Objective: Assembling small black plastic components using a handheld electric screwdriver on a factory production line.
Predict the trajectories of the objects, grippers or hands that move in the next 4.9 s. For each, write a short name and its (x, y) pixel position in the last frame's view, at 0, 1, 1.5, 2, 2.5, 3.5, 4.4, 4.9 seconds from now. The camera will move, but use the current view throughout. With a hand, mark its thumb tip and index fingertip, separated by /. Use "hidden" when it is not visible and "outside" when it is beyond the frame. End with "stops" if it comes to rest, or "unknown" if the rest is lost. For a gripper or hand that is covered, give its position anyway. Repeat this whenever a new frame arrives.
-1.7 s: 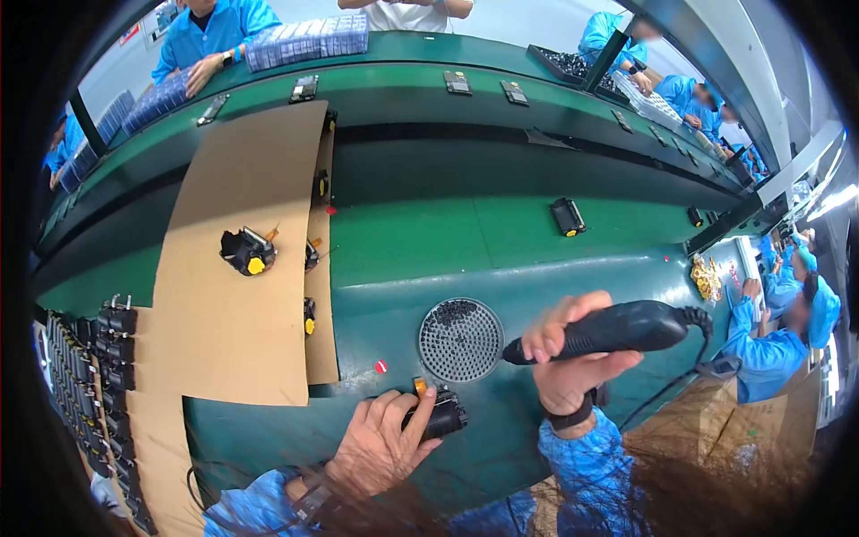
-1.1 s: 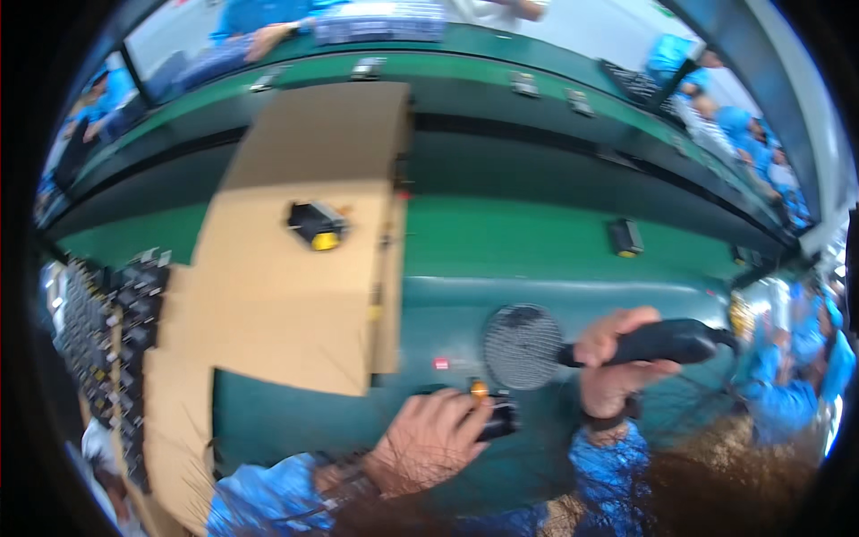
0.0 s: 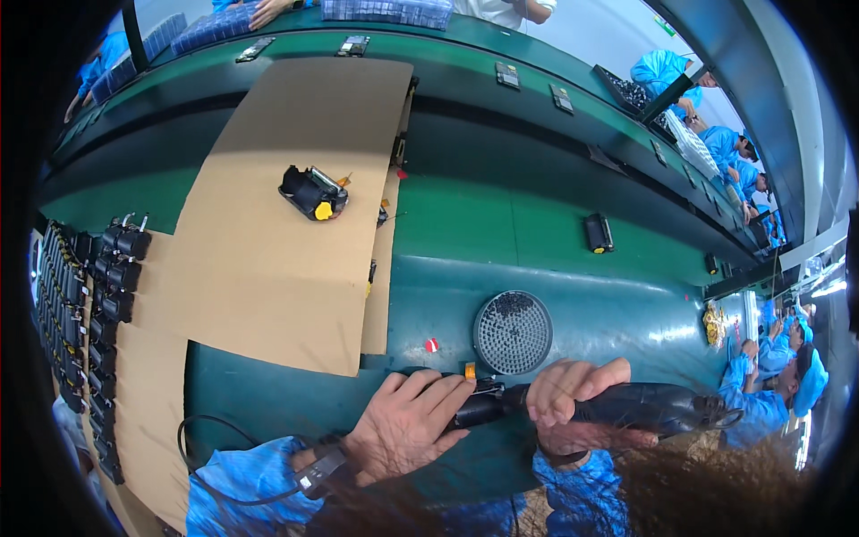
black electric screwdriver: (624, 407) (607, 410) (618, 343) (603, 334) (602, 334) (607, 338) (595, 420) (584, 413)
right hand: (656, 453)/(590, 393) (622, 457)/(556, 395) (662, 386)/(588, 322) (646, 372)/(573, 314) (642, 371)/(569, 313) (647, 377)/(577, 317) (623, 470)/(544, 407) (602, 468)/(526, 404)

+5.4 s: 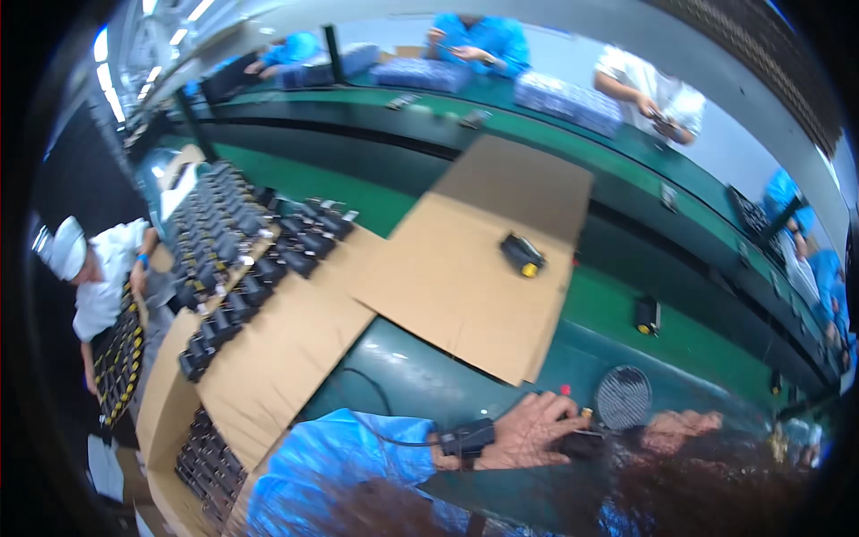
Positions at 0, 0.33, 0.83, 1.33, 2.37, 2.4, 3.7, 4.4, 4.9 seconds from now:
black electric screwdriver: (685, 446) hidden hidden hidden (707, 442) (707, 441) (701, 411) (694, 410) (683, 451)
black plastic component with yellow part: (577, 440) (470, 424) (346, 357) (291, 282) (279, 278) stops
black plastic component with yellow part: (647, 315) (647, 315) (647, 315) (647, 315) (619, 306) (619, 304) (590, 433) (591, 431) (584, 432)
left hand: (561, 459)/(587, 420) (478, 450)/(492, 407) (359, 379)/(337, 322) (303, 294)/(284, 256) (587, 299)/(613, 292) (588, 302)/(612, 291) (546, 468)/(572, 431) (552, 465)/(575, 423) (553, 465)/(577, 424)
right hand: (714, 464)/(688, 431) (736, 465)/(716, 433) (735, 463)/(712, 430) (736, 455)/(710, 426) (728, 467)/(701, 428) (730, 468)/(703, 429) (717, 439)/(682, 397) (708, 441)/(676, 397) (691, 493)/(659, 433)

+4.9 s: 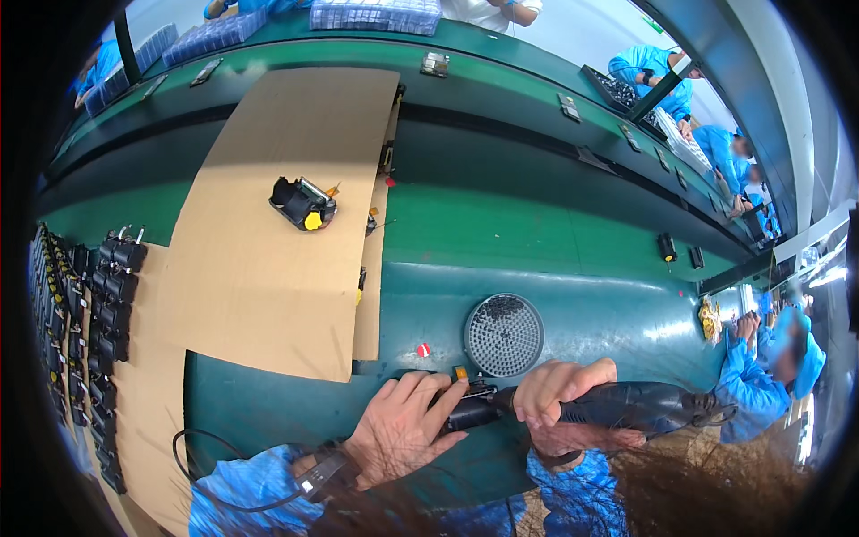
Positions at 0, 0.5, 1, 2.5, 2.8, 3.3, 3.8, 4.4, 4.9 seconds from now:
black electric screwdriver: (615, 405) (604, 407) (592, 409) (618, 334) (616, 335) (595, 420) (582, 419) (571, 418) (560, 400)

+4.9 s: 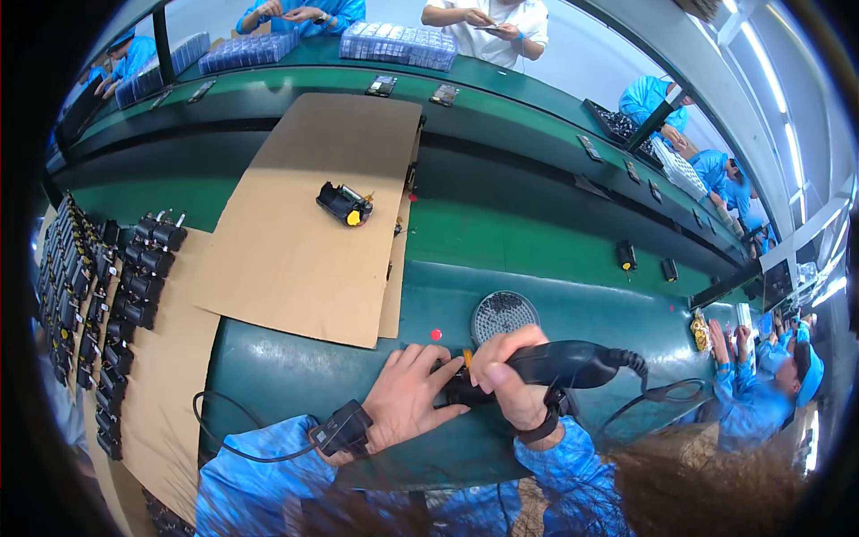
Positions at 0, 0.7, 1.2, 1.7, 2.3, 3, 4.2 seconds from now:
black electric screwdriver: (548, 365) (616, 354) hidden hidden (619, 348) (611, 348) (641, 340)
black plastic component with yellow part: (460, 387) (348, 406) (142, 377) (140, 345) (131, 343) stops
black plastic component with yellow part: (625, 255) (625, 255) (625, 255) (625, 255) (625, 255) (591, 257) (481, 381)
left hand: (459, 410)/(459, 362) (350, 436)/(357, 400) (162, 391)/(138, 361) (154, 358)/(132, 331) (405, 353)/(414, 305) (577, 250)/(590, 250) (452, 419)/(460, 367)
right hand: (488, 364)/(503, 358) (612, 334)/(607, 338) (609, 328)/(603, 333) (610, 328)/(604, 331) (608, 355)/(597, 336) (586, 351)/(588, 337) (678, 363)/(627, 320)

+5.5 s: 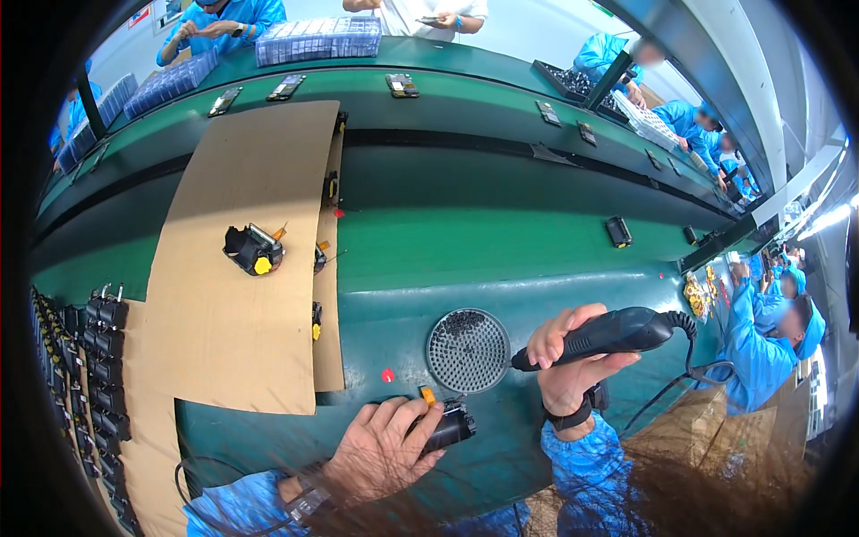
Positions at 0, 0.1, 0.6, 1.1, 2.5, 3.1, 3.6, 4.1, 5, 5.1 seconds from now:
black electric screwdriver: (601, 336) (597, 340) (606, 400) (573, 406) (562, 415) (616, 353) (599, 331) (597, 338) (546, 415) (542, 416)
right hand: (646, 365)/(570, 322) (642, 369)/(564, 325) (667, 419)/(579, 385) (630, 437)/(531, 396) (596, 464)/(509, 411) (671, 385)/(601, 333) (649, 353)/(580, 312) (652, 368)/(577, 319) (611, 449)/(502, 404) (606, 452)/(498, 406)

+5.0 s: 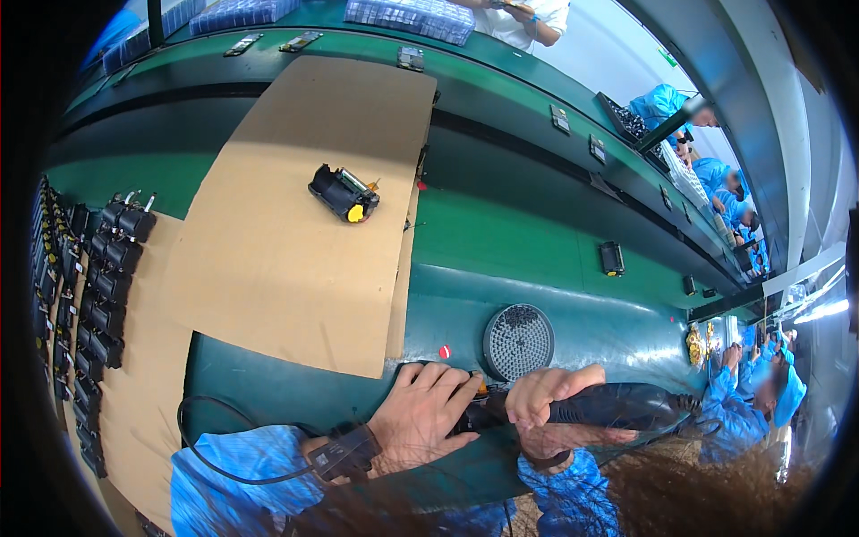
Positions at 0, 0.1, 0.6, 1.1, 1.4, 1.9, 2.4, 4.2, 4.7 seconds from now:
black electric screwdriver: (597, 405) (594, 405) (589, 412) (645, 383) (644, 378) hidden hidden (627, 384) (657, 351)
black plastic component with yellow part: (475, 411) (475, 411) (472, 412) (486, 412) (434, 439) (296, 452) (111, 396) (115, 404) (115, 404)
black plastic component with yellow part: (611, 258) (611, 258) (611, 258) (611, 258) (611, 258) (611, 258) (611, 258) (526, 414) (487, 408)
left hand: (472, 437)/(477, 379) (472, 437)/(478, 379) (470, 436)/(476, 377) (465, 430)/(468, 380) (420, 452)/(411, 401) (327, 471)/(329, 432) (130, 407)/(100, 379) (484, 421)/(497, 376) (455, 436)/(474, 392)
right hand: (639, 443)/(566, 389) (635, 445)/(563, 391) (610, 458)/(535, 401) (683, 412)/(641, 369) (679, 393)/(647, 362) (663, 371)/(632, 344) (676, 370)/(638, 347) (640, 408)/(593, 365) (690, 380)/(634, 330)

